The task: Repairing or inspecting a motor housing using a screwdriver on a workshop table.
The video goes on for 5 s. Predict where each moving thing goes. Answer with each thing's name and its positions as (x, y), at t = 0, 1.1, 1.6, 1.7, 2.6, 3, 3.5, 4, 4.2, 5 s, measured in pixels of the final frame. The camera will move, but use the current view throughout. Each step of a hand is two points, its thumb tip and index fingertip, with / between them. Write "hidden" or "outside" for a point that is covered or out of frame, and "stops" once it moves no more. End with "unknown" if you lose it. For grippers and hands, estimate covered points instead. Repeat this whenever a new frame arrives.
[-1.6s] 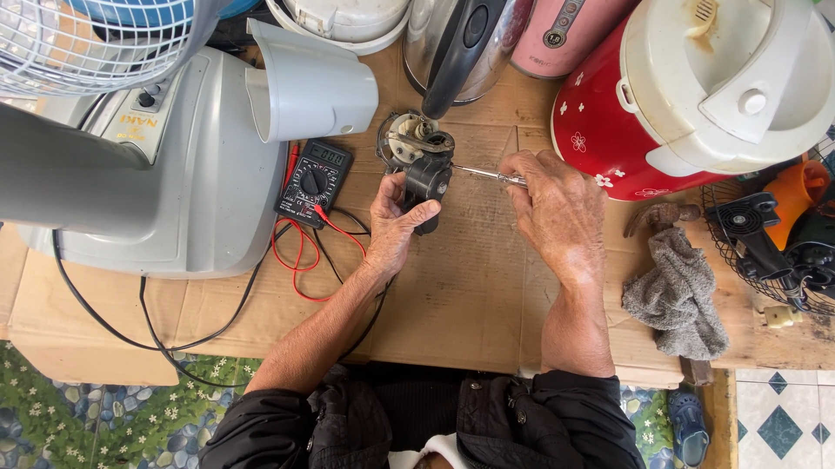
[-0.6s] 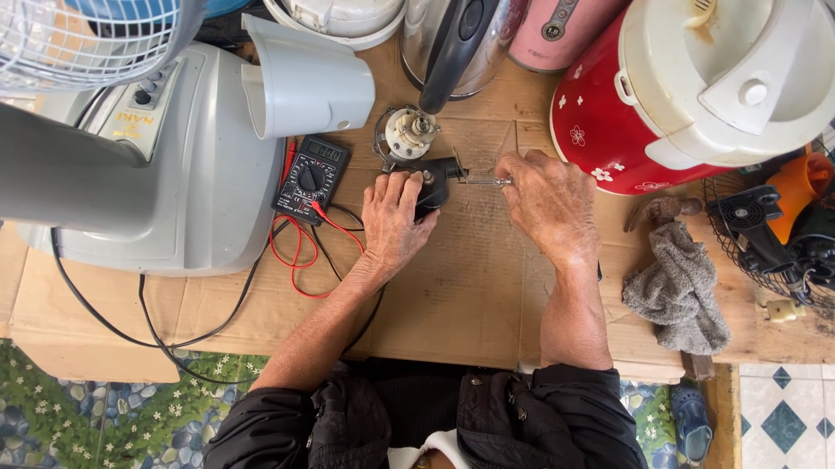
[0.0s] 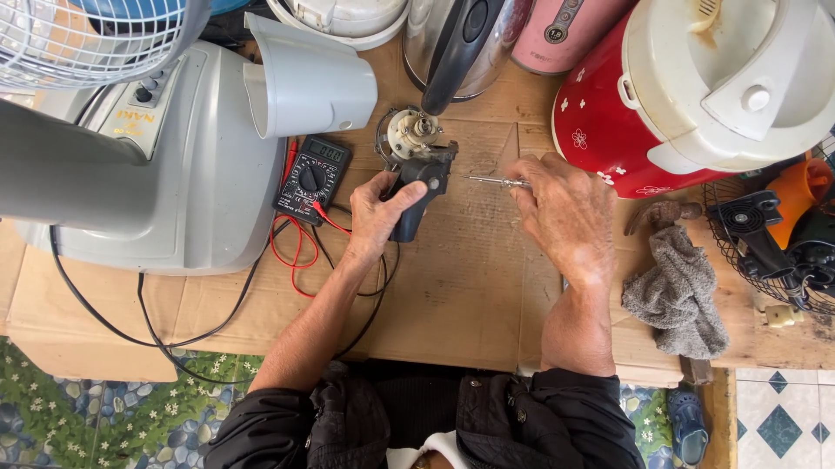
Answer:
silver-shaft screwdriver: (511, 182) (505, 181) (490, 172) (494, 177) (495, 173) (502, 171) (502, 175) (494, 173) stops
left hand: (435, 184)/(422, 188) (422, 178)/(417, 187) (426, 181)/(418, 186) (422, 180)/(417, 184) (416, 178)/(413, 176) (417, 179)/(413, 177) (422, 184)/(415, 176) stops
right hand: (518, 191)/(513, 180) (515, 192)/(518, 182) (501, 175)/(513, 179) (503, 184)/(512, 181) (502, 178)/(511, 175) (507, 178)/(516, 174) (508, 190)/(515, 178) (498, 174)/(518, 179) (497, 182)/(516, 181) (504, 174)/(517, 175)

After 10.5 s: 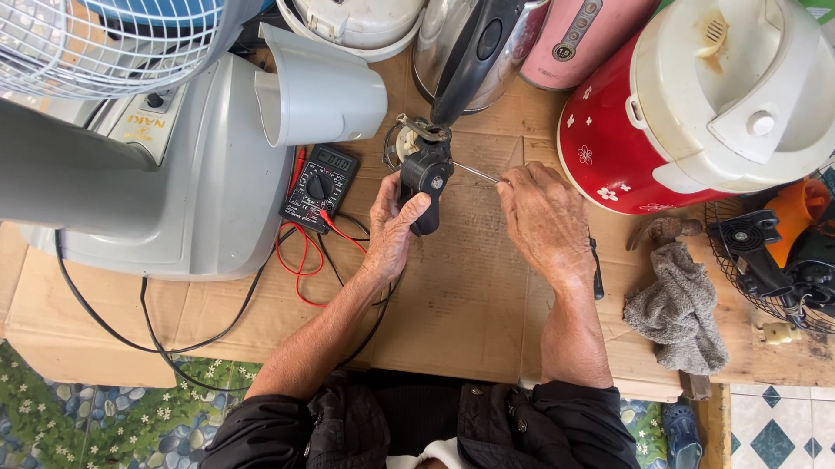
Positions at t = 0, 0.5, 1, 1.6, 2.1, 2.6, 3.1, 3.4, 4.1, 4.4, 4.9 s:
fan motor with black plastic housing: (424, 169) (423, 169) (423, 170) (424, 167) (424, 170) (434, 174) (438, 173) (442, 175) (445, 182) (439, 176) (442, 168)
silver-shaft screwdriver: (496, 181) (491, 183) (498, 187) (500, 185) (502, 187) (507, 203) (504, 207) (506, 207) (502, 212) (503, 211) (509, 205)
left hand: (425, 192)/(417, 174) (426, 191)/(420, 171) (425, 190)/(419, 170) (426, 192)/(418, 169) (425, 193)/(415, 171) (440, 198)/(427, 173) (446, 201)/(431, 174) (449, 205)/(434, 180) (452, 209)/(437, 182) (448, 206)/(433, 179) (446, 204)/(431, 179)
right hand: (501, 185)/(507, 187) (498, 182)/(501, 184) (489, 192)/(502, 181) (488, 188)/(505, 182) (492, 196)/(510, 187) (505, 214)/(514, 201) (499, 211)/(506, 198) (509, 212)/(505, 201) (507, 215)/(504, 202) (503, 218)/(503, 203) (509, 217)/(510, 204)

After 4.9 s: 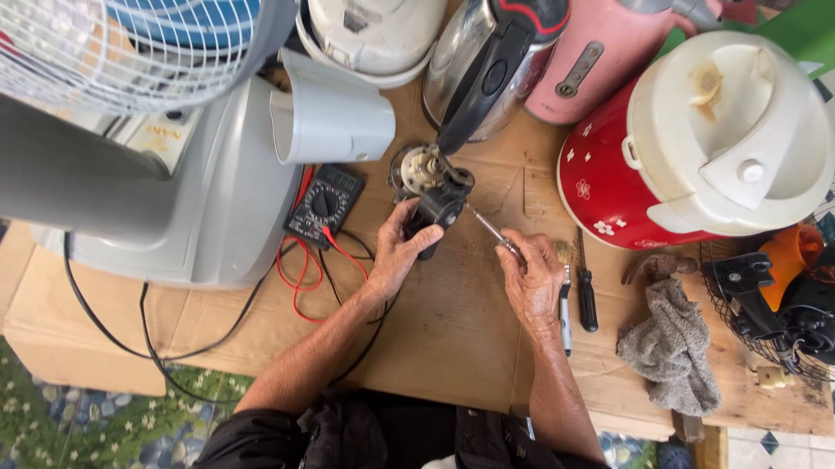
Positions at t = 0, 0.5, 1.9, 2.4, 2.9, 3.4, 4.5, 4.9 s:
fan motor with black plastic housing: (440, 199) (439, 208) stops

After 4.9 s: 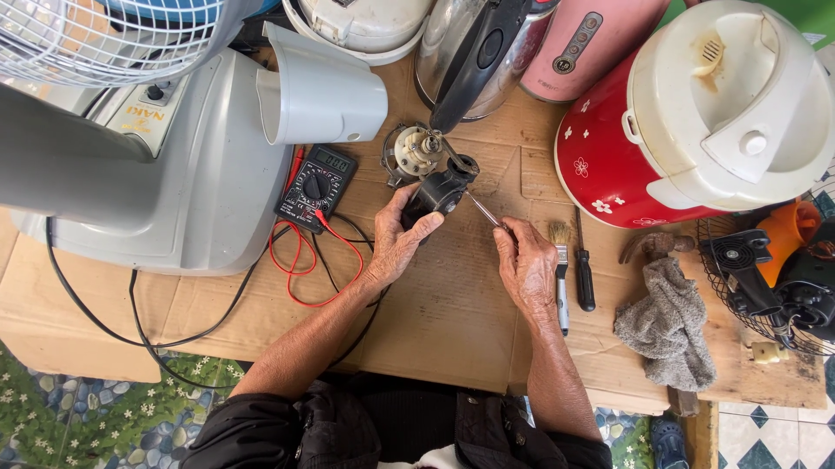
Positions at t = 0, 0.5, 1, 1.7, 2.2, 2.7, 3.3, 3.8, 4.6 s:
fan motor with black plastic housing: (438, 186) (440, 191) (433, 201) stops
left hand: (445, 214)/(431, 187) (448, 220)/(431, 188) (438, 236)/(419, 202) (433, 238)/(416, 204) (430, 234)/(416, 204) (422, 222)/(417, 195) (417, 221)/(404, 194) (423, 224)/(406, 201) (432, 238)/(409, 205)

